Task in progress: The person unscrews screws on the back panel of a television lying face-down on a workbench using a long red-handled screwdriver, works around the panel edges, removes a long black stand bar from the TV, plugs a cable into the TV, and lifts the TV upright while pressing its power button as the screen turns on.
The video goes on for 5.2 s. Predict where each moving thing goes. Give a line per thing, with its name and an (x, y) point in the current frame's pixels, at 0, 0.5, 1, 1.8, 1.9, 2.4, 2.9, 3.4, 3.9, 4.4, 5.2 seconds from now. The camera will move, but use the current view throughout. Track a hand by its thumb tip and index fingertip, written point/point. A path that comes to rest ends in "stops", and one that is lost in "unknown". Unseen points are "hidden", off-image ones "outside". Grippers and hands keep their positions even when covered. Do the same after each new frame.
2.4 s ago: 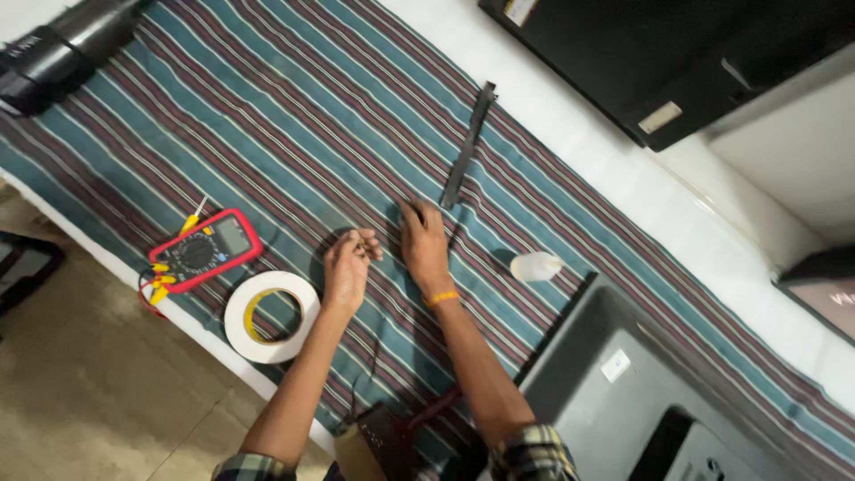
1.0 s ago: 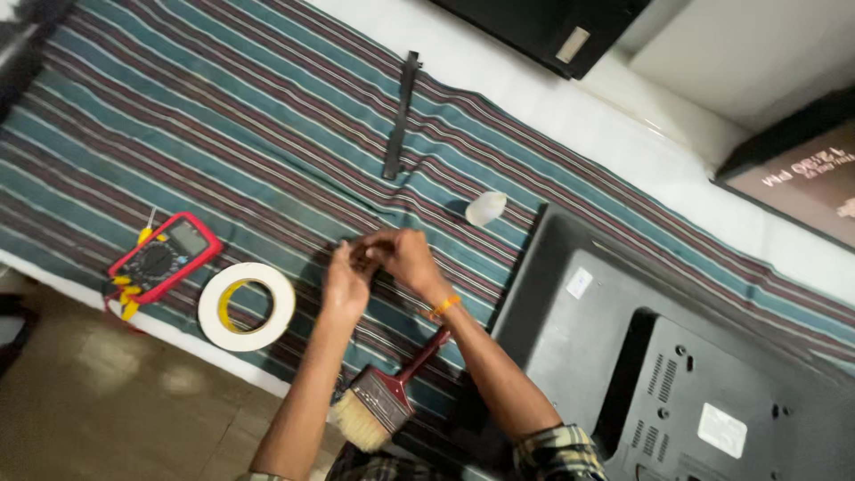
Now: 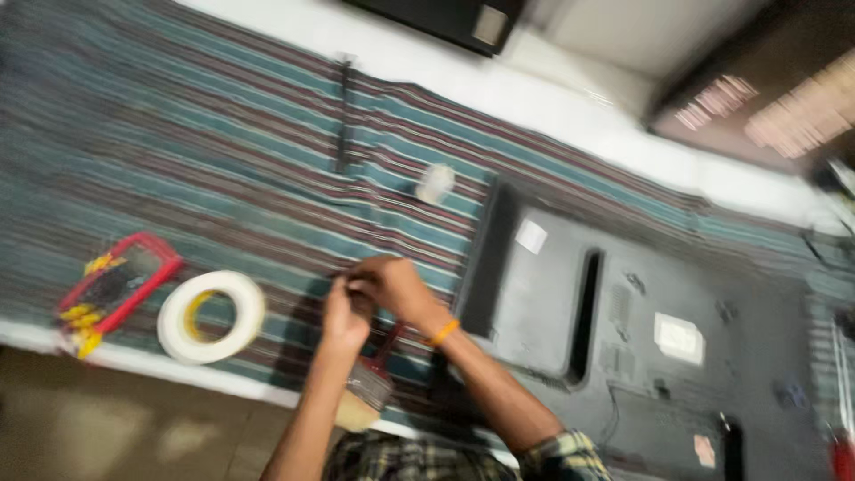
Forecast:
long red-handled screwdriver: hidden outside outside outside outside outside outside outside outside (810, 409) outside
handful of small black screws: (358, 302) (430, 326) (528, 392) hidden hidden hidden hidden hidden (647, 426) hidden hidden
wooden drawer with grey front: hidden hidden hidden (529, 456) (534, 468) (523, 476) (557, 464) hidden hidden hidden hidden
left hand: (344, 262)/(352, 260) (443, 287)/(453, 301) (532, 369)/(540, 363) outside outside outside outside (568, 464)/(582, 457) (656, 402)/(667, 408) (677, 417)/(678, 417) (689, 411)/(693, 412)
right hand: (358, 285)/(353, 271) (568, 392)/(573, 383) (572, 463)/(580, 454) outside outside outside outside/(596, 478) outside/(648, 474) (791, 462)/(794, 457) (772, 469)/(809, 464) outside

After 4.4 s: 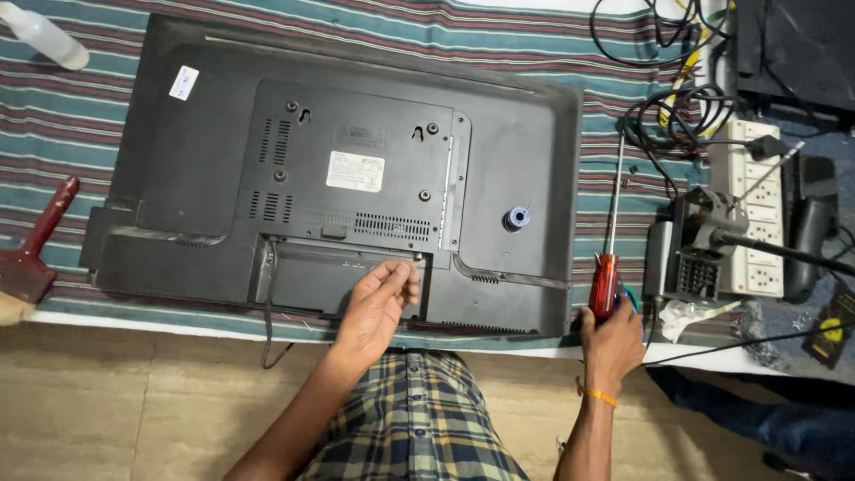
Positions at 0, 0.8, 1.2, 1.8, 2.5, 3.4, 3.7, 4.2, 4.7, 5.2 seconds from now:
long red-handled screwdriver: (611, 240) (737, 191) (694, 285) (611, 297) (577, 241) (548, 184) (534, 187) (522, 200) (528, 192) (580, 208)
left hand: (400, 269)/(409, 271) (412, 260)/(425, 261) (393, 240)/(406, 241) (397, 251)/(410, 253) (375, 270)/(396, 272) (389, 272)/(404, 273) (381, 267)/(402, 263) (364, 262)/(391, 256) (374, 262)/(391, 260) (371, 257)/(388, 254)
right hand: (587, 311)/(624, 299) (681, 187)/(687, 185) (602, 245)/(630, 250) (515, 278)/(537, 273) (483, 242)/(495, 227) (462, 211)/(467, 199) (461, 213)/(468, 203) (441, 218)/(448, 205) (457, 224)/(460, 213) (494, 214)/(500, 208)

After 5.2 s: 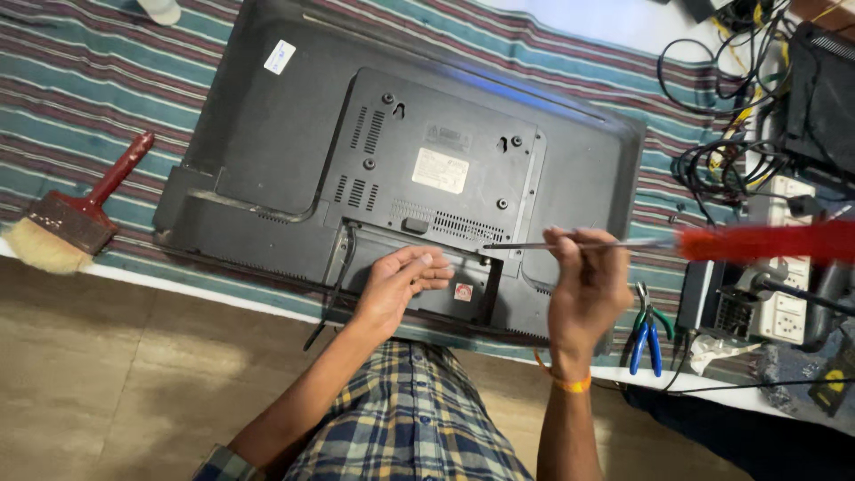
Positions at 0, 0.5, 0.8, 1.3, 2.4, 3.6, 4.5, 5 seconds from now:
long red-handled screwdriver: (675, 243) (721, 350) (687, 364) (671, 368) (677, 366) (655, 233) (681, 252) (671, 231)
handful of small black screws: (420, 282) (422, 279) (431, 275) (435, 276) (439, 283) (435, 297) (429, 279) (429, 275)
left hand: (426, 255)/(439, 255) (428, 251)/(436, 260) (434, 244)/(443, 257) (441, 244)/(450, 259) (431, 243)/(457, 270) (446, 274)/(459, 281) (416, 240)/(456, 258) (430, 245)/(455, 253)
right hand: (572, 235)/(580, 230) (637, 304)/(656, 307) (600, 319)/(620, 319) (569, 312)/(590, 316) (566, 309)/(578, 311) (568, 238)/(578, 230) stops

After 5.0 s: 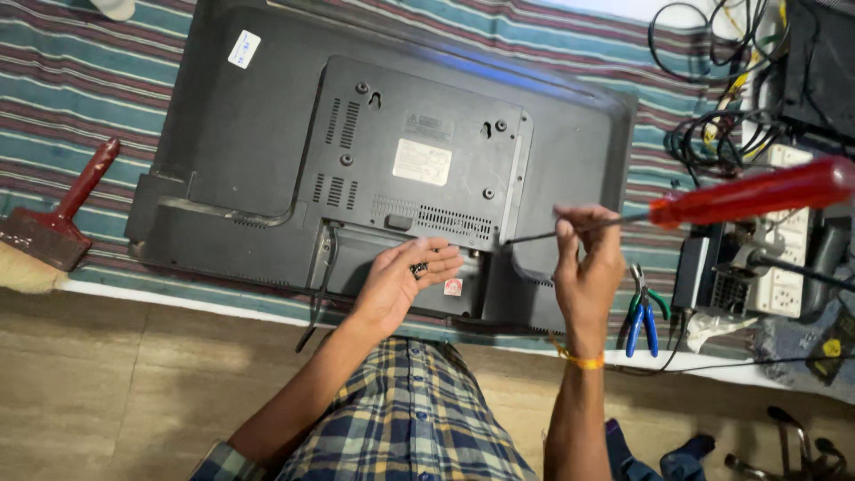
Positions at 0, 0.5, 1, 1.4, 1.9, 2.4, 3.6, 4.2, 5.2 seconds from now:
long red-handled screwdriver: (664, 212) (656, 213) (720, 315) (701, 310) (695, 312) (692, 239) (676, 176) (665, 185) (674, 302)
handful of small black screws: (418, 269) (425, 267) (431, 265) (434, 266) (435, 260) (409, 285) (406, 266) hidden (419, 249)
left hand: (418, 238)/(445, 244) (430, 245)/(443, 244) (435, 233)/(448, 241) (440, 237)/(455, 243) (432, 231)/(454, 240) (417, 255)/(433, 269) (402, 242)/(430, 241) (421, 253)/(423, 255) (425, 220)/(435, 225)
right hand: (565, 222)/(574, 216) (563, 219)/(569, 218) (606, 271)/(627, 274) (581, 271)/(601, 274) (559, 269)/(584, 267) (562, 226)/(583, 227) (572, 193)/(581, 180) (570, 194)/(571, 193) (566, 263)/(585, 264)

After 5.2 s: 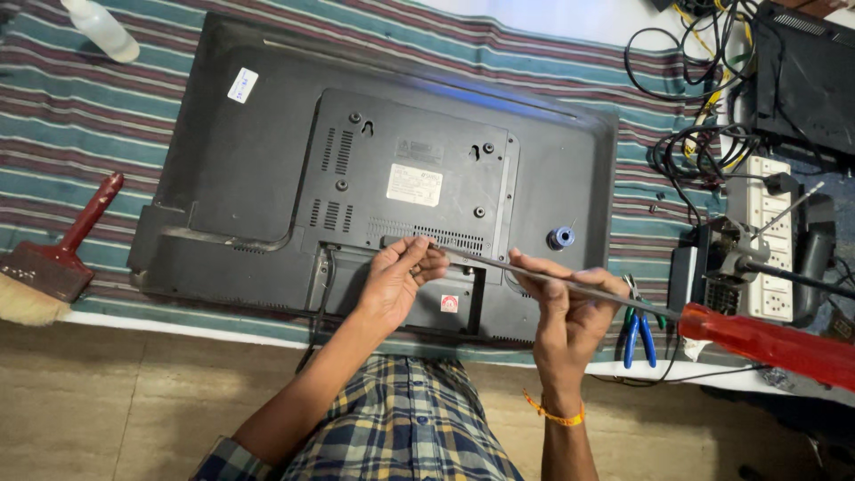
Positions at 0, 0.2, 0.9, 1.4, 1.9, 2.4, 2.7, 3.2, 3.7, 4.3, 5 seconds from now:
long red-handled screwdriver: (661, 311) (666, 291) (665, 155) (641, 132) (651, 138) (631, 129) (628, 135) (698, 243) (650, 271) (714, 168) (634, 47)
handful of small black screws: (415, 269) (419, 263) (409, 295) hidden hidden hidden hidden (400, 261) (405, 261) (407, 269) hidden
left hand: (420, 240)/(430, 245) (415, 234)/(435, 243) (420, 270)/(432, 279) (423, 267)/(438, 270) (419, 261)/(435, 263) (425, 256)/(440, 255) (423, 253)/(426, 254) (405, 230)/(419, 237) (407, 228)/(421, 241) (409, 246)/(429, 243) (401, 260)/(419, 263)
right hand: (556, 277)/(574, 277) (563, 263)/(583, 264) (567, 171)/(585, 170) (566, 158)/(579, 157) (572, 151)/(577, 143) (571, 148)/(579, 157) (563, 158)/(562, 152) (600, 203)/(619, 209) (551, 251)/(571, 252) (617, 144)/(620, 144) (562, 87)/(583, 100)

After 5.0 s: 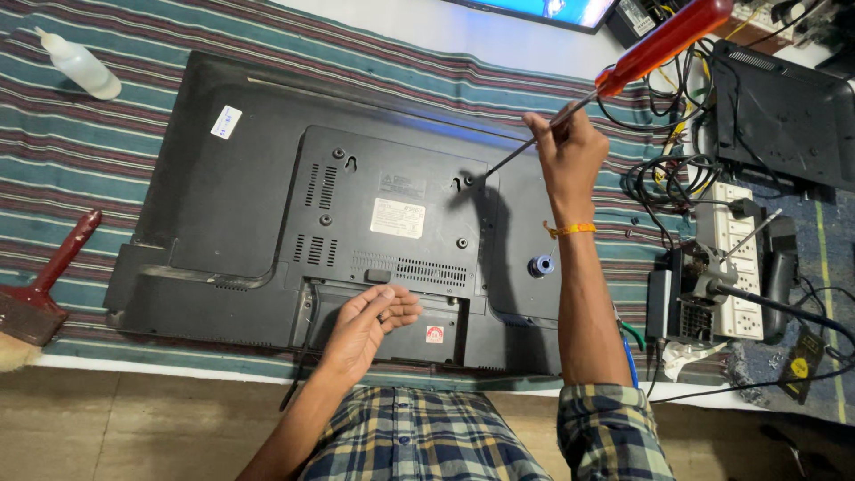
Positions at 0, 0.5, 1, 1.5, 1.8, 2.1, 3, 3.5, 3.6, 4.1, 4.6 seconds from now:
long red-handled screwdriver: (604, 87) (607, 71) (615, 77) (618, 70) (679, 197) (562, 291) (568, 323) (505, 267) (484, 264) (477, 247) (469, 247)
left hand: (387, 291)/(405, 293) (386, 292)/(407, 295) (379, 295)/(395, 284) (354, 281)/(375, 269) (318, 260)/(347, 254) (326, 254)/(346, 260) (320, 266)/(342, 262) (304, 276)/(329, 276) (303, 274)/(328, 272) (311, 264)/(334, 262) (313, 264)/(338, 258)
right hand: (538, 123)/(559, 135) (544, 112)/(545, 103) (552, 108)/(555, 114) (560, 112)/(560, 115) (591, 169)/(605, 170) (488, 270)/(502, 271) (478, 295)/(501, 295) (412, 272)/(426, 270) (393, 271)/(412, 268) (392, 254)/(391, 250) (393, 269)/(391, 254)

